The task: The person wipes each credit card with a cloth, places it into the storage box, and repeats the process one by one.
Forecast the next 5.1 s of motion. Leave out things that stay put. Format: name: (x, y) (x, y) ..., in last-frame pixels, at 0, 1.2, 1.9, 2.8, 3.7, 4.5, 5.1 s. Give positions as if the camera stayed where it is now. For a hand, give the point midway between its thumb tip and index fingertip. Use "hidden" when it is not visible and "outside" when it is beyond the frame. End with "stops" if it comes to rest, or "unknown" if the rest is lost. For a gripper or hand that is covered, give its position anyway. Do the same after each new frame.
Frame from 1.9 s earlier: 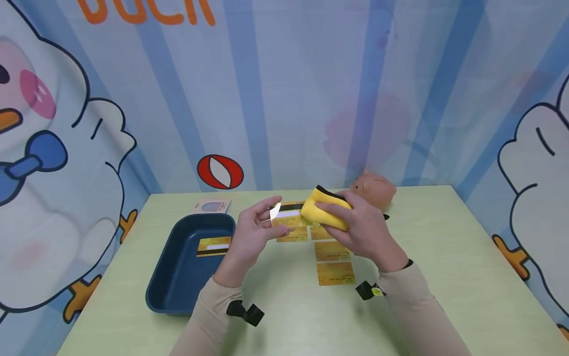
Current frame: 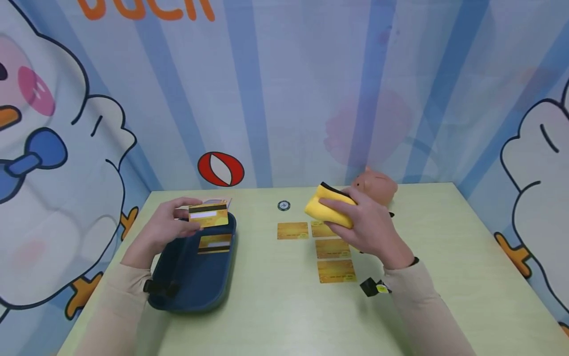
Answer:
gold credit card: (208, 215) (215, 242) stops
left hand: (209, 209) (209, 228) (209, 230) (270, 212) (289, 218) (286, 222) (285, 224)

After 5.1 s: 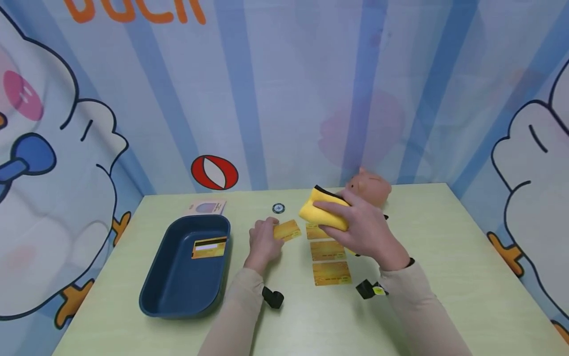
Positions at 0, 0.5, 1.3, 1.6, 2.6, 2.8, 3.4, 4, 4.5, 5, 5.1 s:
yellow cloth with black edge: (322, 209) (320, 210) (320, 209) (312, 212) (300, 222) (299, 222) (304, 219) (312, 212) (317, 210) stops
gold credit card: (287, 230) (287, 230) (288, 220) (287, 219) hidden hidden (279, 216) (281, 213) stops
left hand: (280, 227) (281, 227) (282, 214) (289, 213) (297, 217) (296, 217) (291, 212) (282, 207) (276, 204) stops
right hand: (315, 214) (312, 215) (313, 215) (305, 219) (294, 225) (293, 226) (298, 222) (306, 217) (312, 214) stops

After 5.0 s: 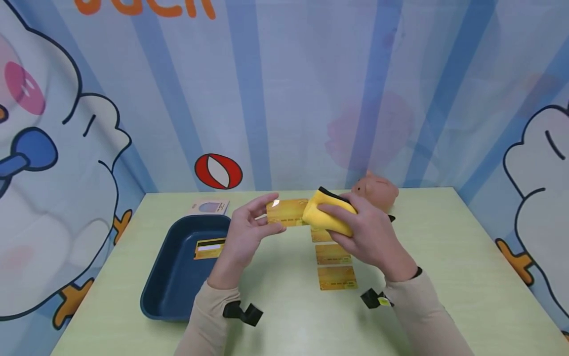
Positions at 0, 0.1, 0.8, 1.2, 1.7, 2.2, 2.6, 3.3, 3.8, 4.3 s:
yellow cloth with black edge: (327, 212) (327, 211) (332, 207) (334, 206) (332, 208) (332, 208) (332, 208) (319, 216) (311, 224) (308, 228)
gold credit card: (288, 213) (288, 212) (296, 217) (298, 219) (297, 221) (296, 216) (296, 215) (291, 218) hidden hidden
left hand: (281, 206) (281, 206) (285, 209) (288, 214) (289, 215) (290, 217) (293, 217) (293, 213) (300, 219) (302, 222)
right hand: (321, 217) (321, 216) (324, 214) (325, 213) (324, 214) (323, 215) (323, 215) (313, 221) (304, 228) (301, 231)

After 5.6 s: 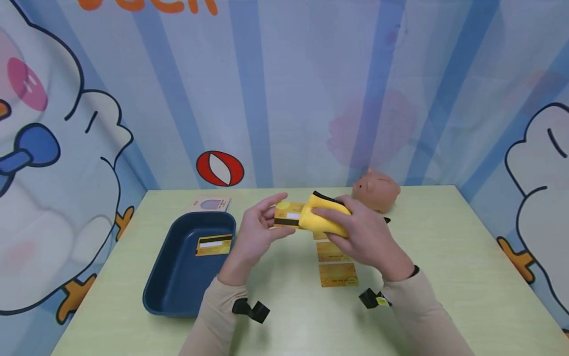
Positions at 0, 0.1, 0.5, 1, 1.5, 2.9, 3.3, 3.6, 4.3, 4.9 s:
yellow cloth with black edge: (323, 215) (325, 214) (330, 212) (331, 210) (331, 210) (331, 210) (330, 210) (332, 210) (341, 204) (337, 206)
gold credit card: (291, 215) (290, 215) (292, 215) (273, 214) (225, 217) (211, 266) stops
left hand: (290, 207) (288, 207) (286, 207) (267, 207) (224, 213) (208, 252) (214, 240) (250, 232) (324, 264) (324, 269)
right hand: (317, 219) (319, 218) (322, 217) (323, 216) (324, 215) (323, 217) (323, 216) (325, 215) (332, 210) (329, 212)

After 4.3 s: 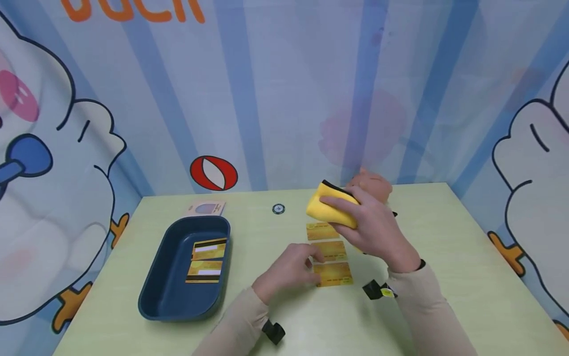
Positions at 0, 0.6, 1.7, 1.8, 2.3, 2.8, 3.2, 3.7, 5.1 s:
yellow cloth with black edge: (332, 204) (328, 206) (327, 207) (328, 207) (324, 209) (306, 216) (302, 218) (300, 217) (318, 209)
gold credit card: (333, 274) (333, 276) (334, 279) (334, 278) (325, 249) (309, 237) (296, 228) (279, 216) (284, 210)
left hand: (318, 264) (319, 269) (320, 269) (321, 268) (311, 239) (292, 211) (292, 213) (289, 212) (277, 204)
right hand: (323, 210) (321, 212) (320, 213) (320, 214) (316, 215) (300, 221) (296, 222) (295, 222) (313, 213)

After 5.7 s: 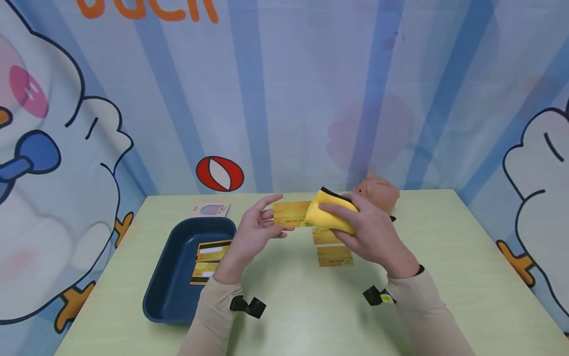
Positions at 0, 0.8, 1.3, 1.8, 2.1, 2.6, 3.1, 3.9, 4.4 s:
yellow cloth with black edge: (330, 211) (334, 207) (333, 208) (321, 214) (314, 219) (310, 222) (318, 218) (331, 213) (336, 209)
gold credit card: (293, 214) (295, 216) (297, 214) (292, 216) (292, 216) (291, 217) (290, 217) (292, 215) (281, 216)
left hand: (283, 206) (289, 211) (290, 212) (296, 213) (302, 214) (302, 216) (294, 211) (284, 208) (272, 211)
right hand: (323, 216) (326, 213) (325, 214) (316, 219) (307, 224) (305, 226) (311, 223) (324, 217) (326, 214)

